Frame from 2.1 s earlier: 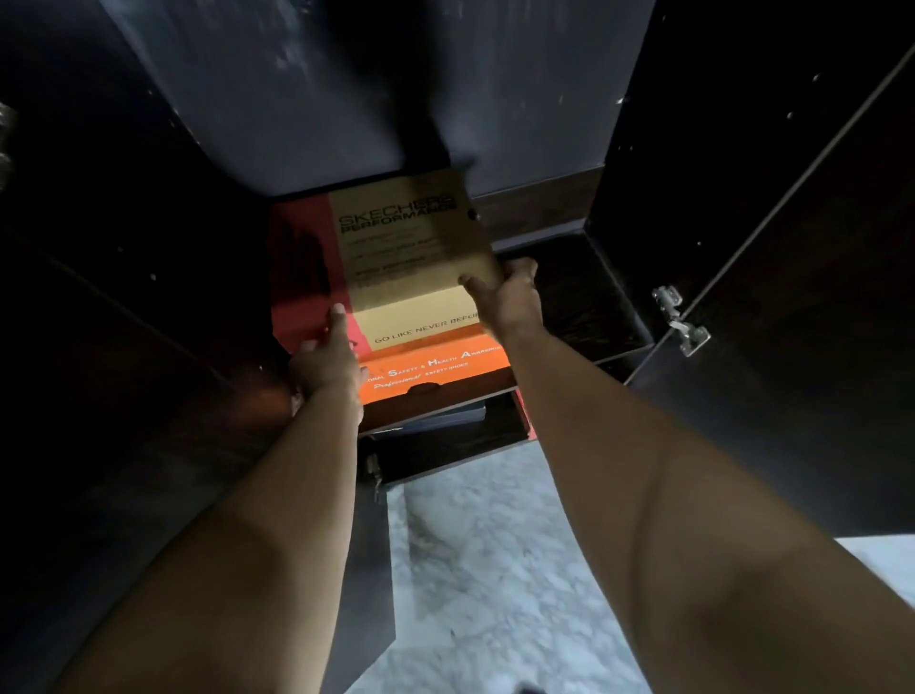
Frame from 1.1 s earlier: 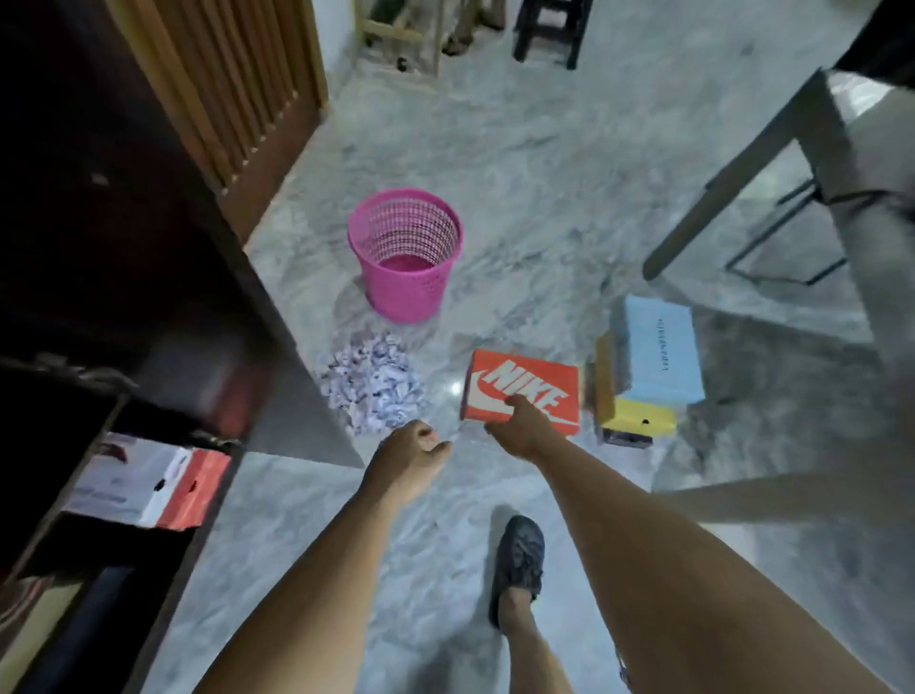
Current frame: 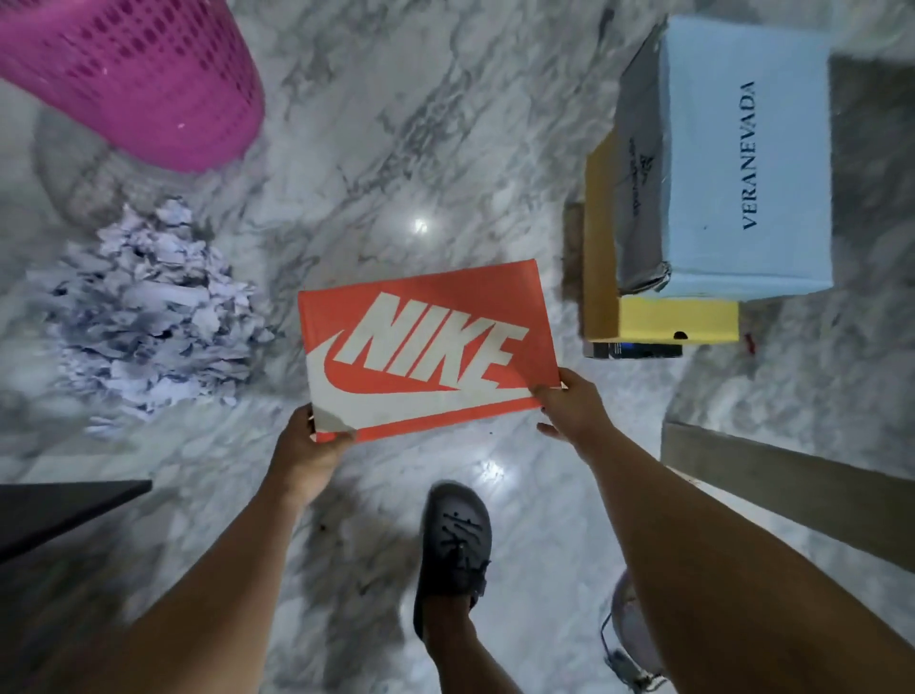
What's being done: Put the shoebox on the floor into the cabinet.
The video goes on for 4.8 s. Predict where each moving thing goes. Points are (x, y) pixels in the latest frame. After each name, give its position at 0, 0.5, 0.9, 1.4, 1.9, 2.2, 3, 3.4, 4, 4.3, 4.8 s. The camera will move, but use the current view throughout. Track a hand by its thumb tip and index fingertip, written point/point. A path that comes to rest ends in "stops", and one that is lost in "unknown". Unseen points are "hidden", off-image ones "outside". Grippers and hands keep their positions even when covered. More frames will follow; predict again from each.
red Nike shoebox: (429, 351) (271, 671) hidden hidden hidden hidden hidden hidden hidden hidden hidden
light blue Veranevada shoebox: (736, 160) (736, 160) (736, 160) (736, 160) (736, 160) (736, 160) (736, 160) (736, 160) (736, 160) (736, 160) (700, 195)
left hand: (362, 437)/(346, 420) outside unknown
right hand: (529, 377)/(537, 377) (589, 607)/(598, 568) unknown

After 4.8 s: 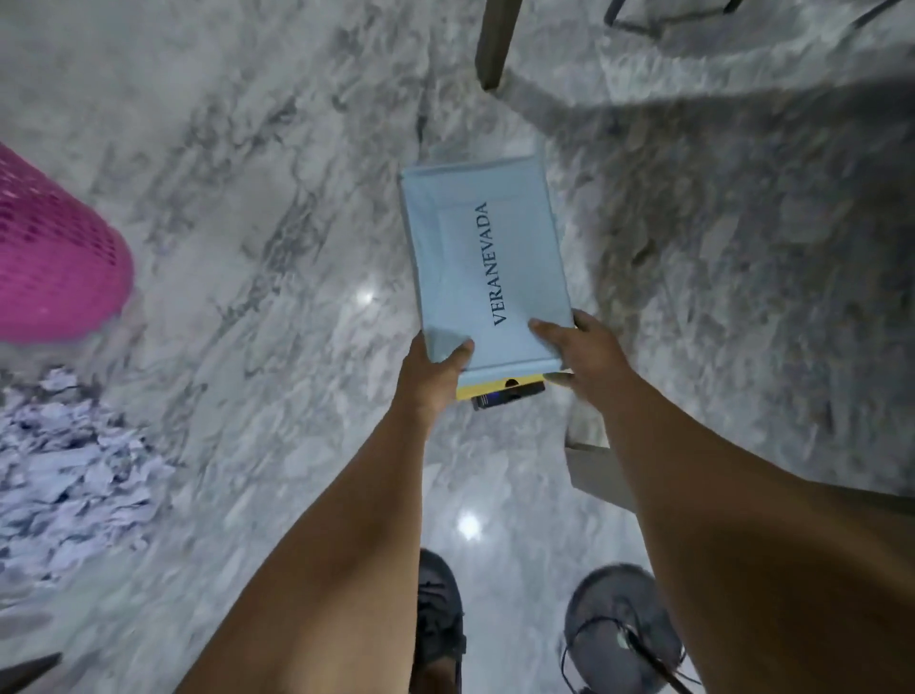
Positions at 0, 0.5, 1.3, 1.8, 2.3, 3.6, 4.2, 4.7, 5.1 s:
light blue Veranevada shoebox: (486, 268) outside hidden hidden hidden hidden hidden hidden outside
yellow Lace Lynelle shoebox: (499, 385) (499, 385) (499, 385) (499, 385) (499, 385) (499, 385) (487, 317) (294, 637) hidden
left hand: (472, 344)/(453, 337) outside unknown
right hand: (528, 326)/(543, 317) outside unknown

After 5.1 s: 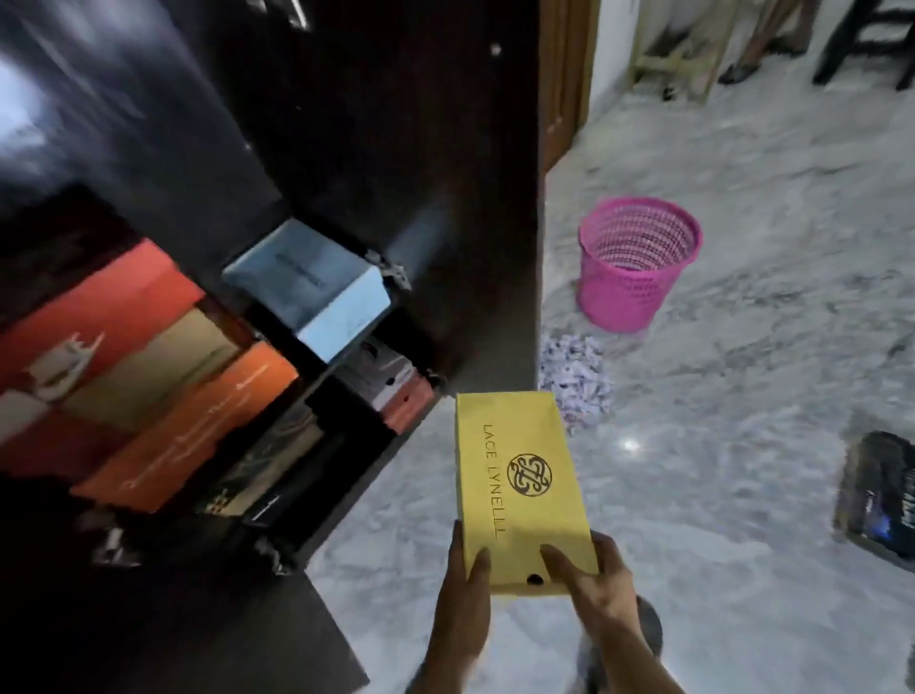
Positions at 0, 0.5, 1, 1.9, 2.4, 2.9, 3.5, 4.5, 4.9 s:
yellow Lace Lynelle shoebox: (523, 489) (286, 268) (257, 242) hidden hidden hidden hidden (286, 283) (286, 283)
black GoWalk shoebox: (881, 494) (881, 494) (881, 494) (881, 494) (881, 494) (901, 490) (819, 487) (215, 220) (244, 216)
left hand: (486, 545)/(461, 518) (299, 342)/(269, 324) (279, 289)/(253, 281) (697, 432)/(682, 439) (880, 462)/(855, 457) (885, 498)/(848, 491) (826, 514)/(814, 509) (198, 288)/(198, 280) (230, 229)/(220, 233)
right hand: (544, 557)/(574, 540) (338, 306)/(374, 292) (321, 245)/(340, 230) (766, 392)/(784, 415) outside outside (830, 534)/(852, 531) (240, 226)/(278, 223) (282, 212)/(279, 188)

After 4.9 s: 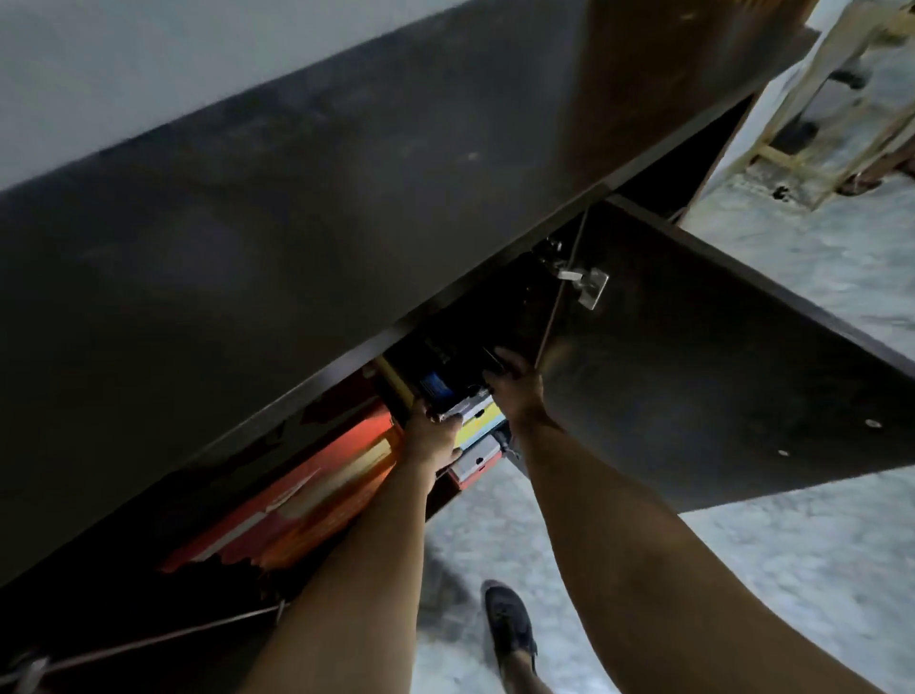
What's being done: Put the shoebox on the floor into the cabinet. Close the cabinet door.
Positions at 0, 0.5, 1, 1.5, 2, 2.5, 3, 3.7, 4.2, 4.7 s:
dark cabinet door: (172, 665) (172, 665) outside outside outside (296, 612) (295, 547) (299, 574) stops
dark cabinet door: (715, 372) (715, 372) (715, 372) (715, 372) (715, 372) (715, 372) (715, 372) (616, 436) (489, 433) (480, 360)
left hand: (460, 421)/(436, 401) (457, 437)/(437, 414) (252, 638)/(271, 581) outside outside outside (202, 509)/(94, 318) (317, 415)/(253, 265) (307, 412)/(276, 278) (311, 404)/(281, 281)
right hand: (487, 389)/(488, 364) (491, 366)/(499, 354) (418, 591)/(433, 554) outside outside (240, 629)/(441, 530) (303, 541)/(362, 452) (812, 459)/(793, 500) (435, 474)/(434, 433) (357, 480)/(391, 446)

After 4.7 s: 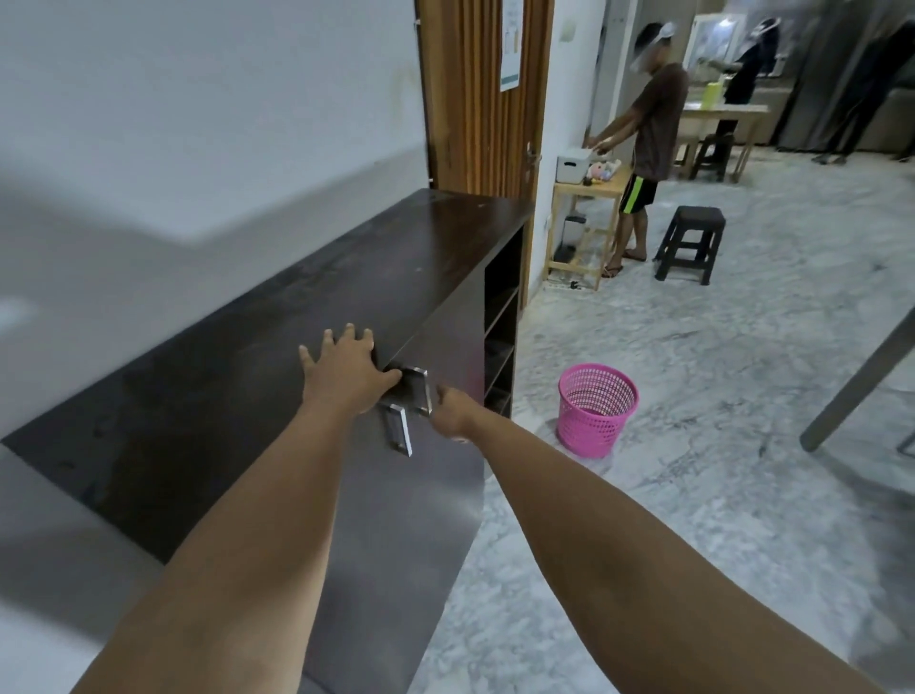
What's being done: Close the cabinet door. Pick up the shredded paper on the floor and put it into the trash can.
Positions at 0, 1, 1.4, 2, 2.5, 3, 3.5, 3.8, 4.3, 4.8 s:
dark cabinet door: (446, 386) (474, 363) (474, 363) hidden hidden hidden hidden hidden hidden hidden
handful of shredded paper: hidden hidden hidden (558, 489) (564, 488) (572, 484) (573, 481) (577, 468) (585, 396) (590, 407)
handful of shredded paper: hidden hidden hidden (574, 491) (574, 493) (589, 493) (606, 491) (612, 476) (616, 403) hidden
left hand: (398, 370)/(363, 328) (604, 420)/(592, 402) (580, 458)/(573, 450) (562, 505)/(563, 481) (565, 496)/(567, 480) (570, 491)/(576, 479) (570, 486)/(576, 478) (573, 474)/(579, 464) (585, 403)/(584, 395) (596, 409)/(591, 379)
right hand: (425, 411)/(431, 403) (665, 419)/(671, 414) (621, 448)/(626, 449) (572, 506)/(576, 483) (574, 501)/(578, 484) (588, 498)/(594, 492) (603, 496)/(608, 492) (609, 481)/(614, 480) (614, 405)/(618, 406) (615, 392)/(616, 381)

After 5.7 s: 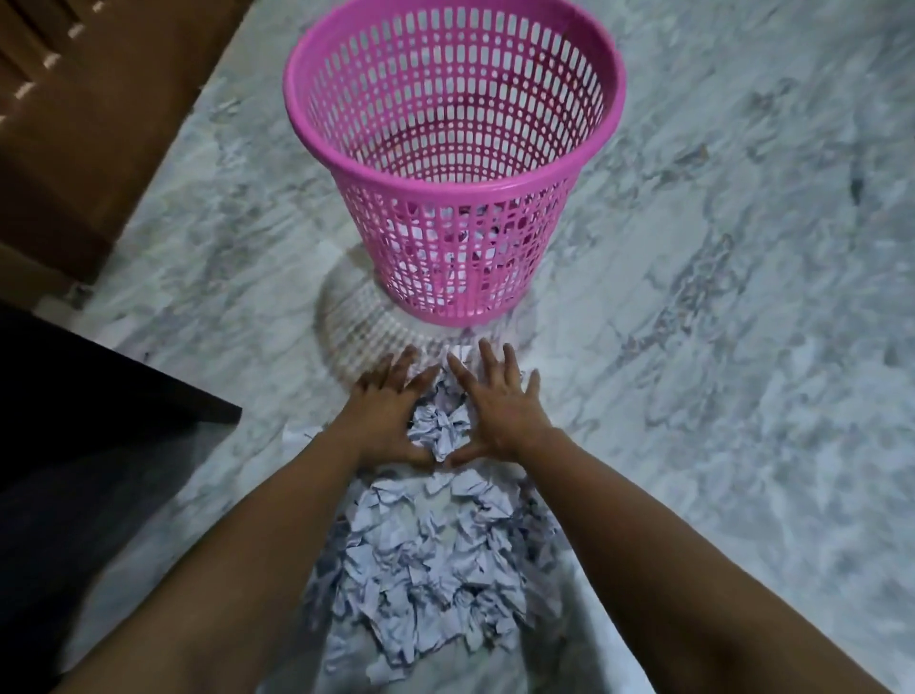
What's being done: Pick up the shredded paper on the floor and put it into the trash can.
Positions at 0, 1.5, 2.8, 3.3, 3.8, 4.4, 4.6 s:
handful of shredded paper: (442, 412) (494, 89) hidden hidden hidden hidden hidden
handful of shredded paper: hidden hidden (433, 513) (433, 404) outside hidden hidden
handful of shredded paper: hidden hidden (506, 490) (548, 372) (531, 105) hidden hidden
left hand: (439, 464)/(433, 362) (502, 73)/(428, 8) (434, 550)/(431, 493) (442, 426)/(432, 398) outside (406, 349)/(416, 336) (374, 475)/(345, 375)
right hand: (444, 467)/(455, 355) outside (505, 512)/(521, 473) (546, 383)/(534, 393) (475, 50)/(539, 7) (618, 294)/(598, 288) (520, 401)/(521, 373)

